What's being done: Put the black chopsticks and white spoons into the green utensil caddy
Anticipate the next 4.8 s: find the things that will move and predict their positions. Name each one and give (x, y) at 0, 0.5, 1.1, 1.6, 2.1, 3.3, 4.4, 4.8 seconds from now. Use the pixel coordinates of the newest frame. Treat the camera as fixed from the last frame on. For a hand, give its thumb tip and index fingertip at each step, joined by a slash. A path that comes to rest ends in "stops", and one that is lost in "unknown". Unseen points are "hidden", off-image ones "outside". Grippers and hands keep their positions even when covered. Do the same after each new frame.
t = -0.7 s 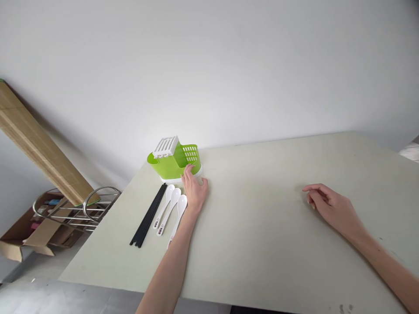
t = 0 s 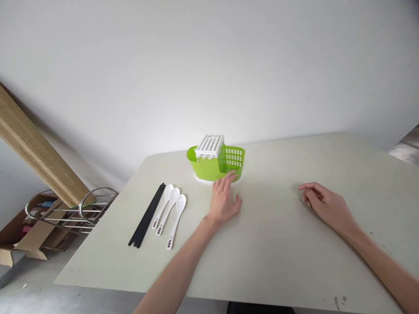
green utensil caddy: (216, 162) (232, 167) (232, 166) (246, 168) (248, 167) (246, 164) (248, 172) (248, 172)
left hand: (236, 196)/(239, 176) (210, 181)/(203, 175) (222, 183)/(203, 168) (232, 187)/(212, 171) (225, 183)/(212, 173) (218, 179)/(213, 165) (137, 216)/(132, 215) (144, 215)/(141, 215)
right hand: (307, 192)/(300, 192) (308, 192)/(300, 193) (306, 191)/(299, 193) (298, 193)/(294, 192) (289, 200)/(280, 188) (286, 198)/(278, 193) (293, 209)/(285, 206) (294, 208)/(286, 206)

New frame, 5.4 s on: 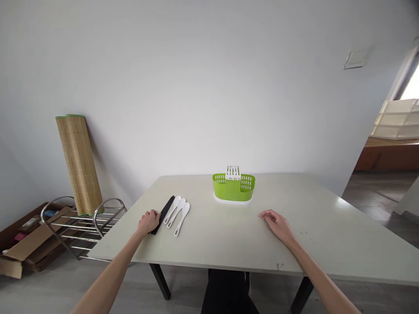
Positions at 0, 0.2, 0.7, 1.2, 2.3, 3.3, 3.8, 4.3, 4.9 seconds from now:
pair of black chopsticks: (162, 214) (163, 214) (162, 214) (162, 213) (183, 187) (204, 199) (204, 199) (205, 199) (198, 194)
left hand: (160, 214)/(157, 216) (159, 214)/(157, 216) (159, 214)/(157, 215) (159, 213)/(157, 215) (183, 193)/(182, 193) (208, 207)/(206, 202) (208, 203)/(206, 201) (208, 200)/(206, 200) (201, 195)/(199, 195)
right hand: (265, 217)/(262, 216) (265, 217)/(262, 216) (266, 218)/(263, 217) (268, 218)/(264, 218) (267, 217)/(264, 217) (268, 217)/(264, 217) (268, 217)/(265, 216) (268, 217)/(264, 217) (254, 206)/(252, 186)

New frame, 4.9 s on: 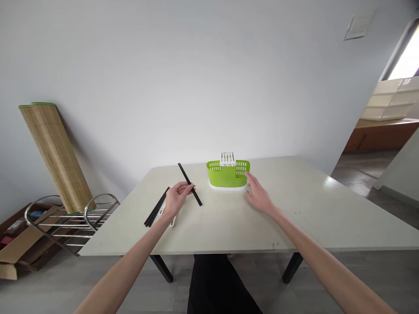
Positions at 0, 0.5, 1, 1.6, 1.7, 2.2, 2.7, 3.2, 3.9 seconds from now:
green utensil caddy: (228, 173) (228, 177) (233, 181) stops
pair of black chopsticks: (190, 184) (190, 171) (212, 157) (222, 160) (223, 160) (223, 164) stops
left hand: (193, 185)/(192, 186) (193, 170)/(192, 171) (215, 156)/(212, 157) (221, 169)/(222, 167) (220, 168)/(222, 168) (198, 161)/(197, 162) (161, 202)/(154, 206) (152, 209)/(148, 209) (146, 212)/(147, 210)
right hand: (248, 192)/(246, 173) (246, 194)/(239, 180) (254, 199)/(247, 182) (277, 209)/(271, 197) (276, 209)/(271, 198) (277, 210)/(271, 203) stops

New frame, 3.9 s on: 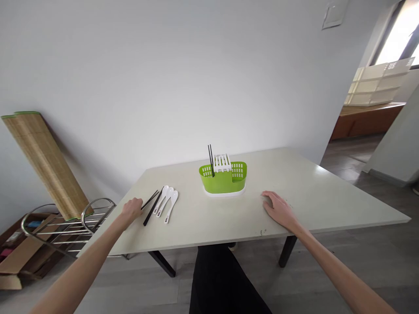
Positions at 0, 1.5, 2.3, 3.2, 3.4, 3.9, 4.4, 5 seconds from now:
pair of black chopsticks: (145, 204) (192, 188) (205, 160) (210, 162) stops
pair of black chopsticks: (153, 207) (153, 207) (153, 207) (153, 207) (153, 207) (153, 206) (144, 213) (142, 215)
left hand: (140, 214)/(141, 212) (193, 187)/(195, 188) (206, 160)/(204, 161) (187, 162)/(186, 163) (163, 178)/(163, 180) (155, 206)/(151, 208) (146, 214)/(147, 212) (146, 214)/(147, 211)
right hand: (266, 202)/(261, 196) (209, 206)/(202, 211) (254, 200)/(250, 200) (254, 204)/(251, 203) (254, 205)/(251, 204) stops

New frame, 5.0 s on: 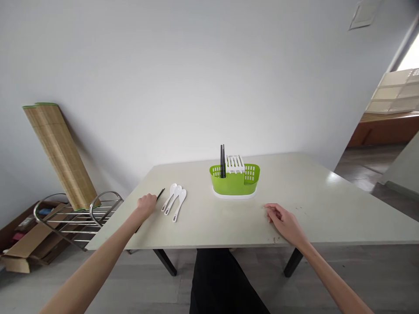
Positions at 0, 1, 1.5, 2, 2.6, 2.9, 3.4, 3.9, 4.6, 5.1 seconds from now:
pair of black chopsticks: (151, 209) (194, 193) (212, 201) (217, 202) (216, 201) (214, 198) (200, 190) (186, 173) (214, 156) (221, 159)
left hand: (154, 209)/(155, 206) (195, 192)/(195, 194) (218, 207)/(217, 207) (223, 206)/(220, 209) (217, 202)/(216, 209) (211, 195)/(210, 197) (195, 188)/(195, 187) (186, 172)/(186, 174) (219, 160)/(213, 161) (223, 163)/(217, 164)
right hand: (268, 209)/(265, 209) (236, 216)/(228, 214) (235, 227)/(228, 239) (248, 226)/(237, 231) (248, 226)/(239, 232) (254, 223)/(240, 226) (255, 223)/(243, 226) (269, 199)/(266, 202) (273, 205)/(269, 207) (273, 204)/(270, 208)

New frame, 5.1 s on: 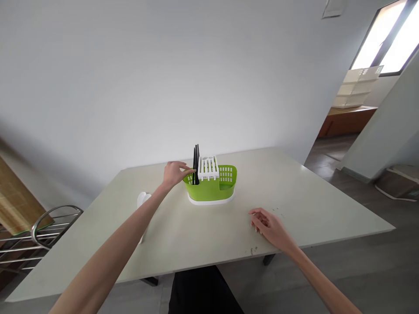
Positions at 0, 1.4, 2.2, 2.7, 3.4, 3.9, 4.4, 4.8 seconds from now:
white spoon: hidden (127, 194) (180, 173) (183, 177) stops
white spoon: (143, 211) (143, 211) hidden hidden (133, 213) (135, 189) (171, 180) (180, 180)
left hand: (197, 170)/(191, 171) (137, 189)/(138, 196) (189, 174)/(186, 179) (176, 168)/(174, 170) (135, 211)/(131, 217) (140, 184)/(140, 196) (172, 176)/(173, 179) (183, 177)/(183, 179)

